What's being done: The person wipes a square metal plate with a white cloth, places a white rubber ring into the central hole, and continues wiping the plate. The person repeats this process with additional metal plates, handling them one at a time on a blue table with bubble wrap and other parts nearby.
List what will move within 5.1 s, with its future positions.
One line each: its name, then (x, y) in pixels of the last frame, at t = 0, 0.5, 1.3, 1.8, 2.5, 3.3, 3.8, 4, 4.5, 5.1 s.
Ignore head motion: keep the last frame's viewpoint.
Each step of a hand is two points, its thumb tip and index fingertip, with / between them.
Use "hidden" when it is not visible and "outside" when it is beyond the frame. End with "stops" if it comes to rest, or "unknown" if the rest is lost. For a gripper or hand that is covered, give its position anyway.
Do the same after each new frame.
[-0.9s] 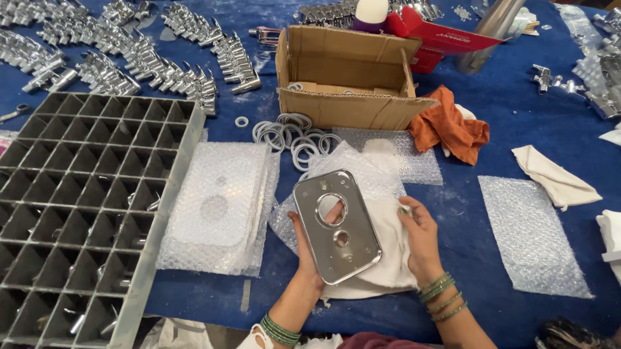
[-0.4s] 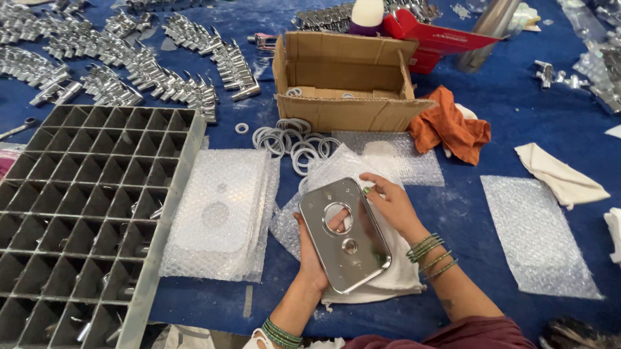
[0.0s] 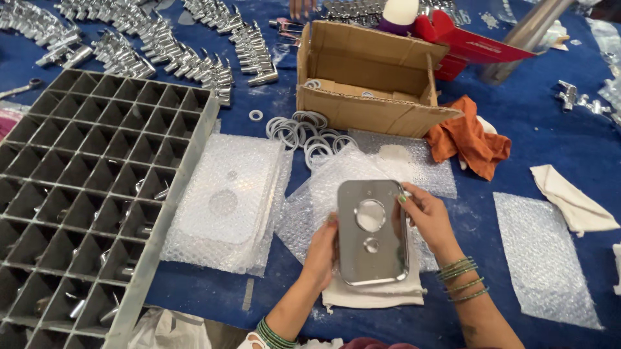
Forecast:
chrome metal plate with two holes: (372, 233) (376, 239) (370, 235) (376, 242) (377, 245) (372, 245) (369, 242) (369, 240) stops
white rubber ring: hidden hidden (320, 137) (372, 245) (370, 228) (364, 227) (360, 225) (359, 221) stops
left hand: (335, 219)/(349, 214) (339, 221)/(331, 202) (333, 219)/(329, 201) (338, 225)/(336, 205) (337, 228)/(333, 206) (337, 228)/(329, 204) stops
right hand: (400, 201)/(398, 188) (356, 154)/(350, 145) (337, 136)/(331, 124) (382, 267)/(371, 253) (371, 243)/(367, 218) (371, 245)/(356, 226) (370, 243)/(352, 226) (368, 242)/(352, 225) (365, 241)/(353, 222) (359, 235)/(352, 213)

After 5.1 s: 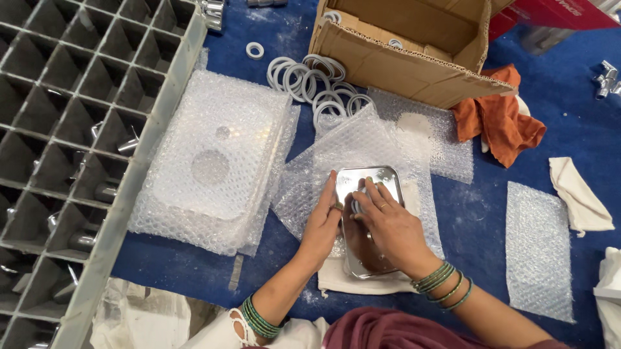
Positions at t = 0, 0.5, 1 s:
right hand: (361, 219)/(357, 194) (359, 216)/(358, 187) (379, 198)/(372, 174)

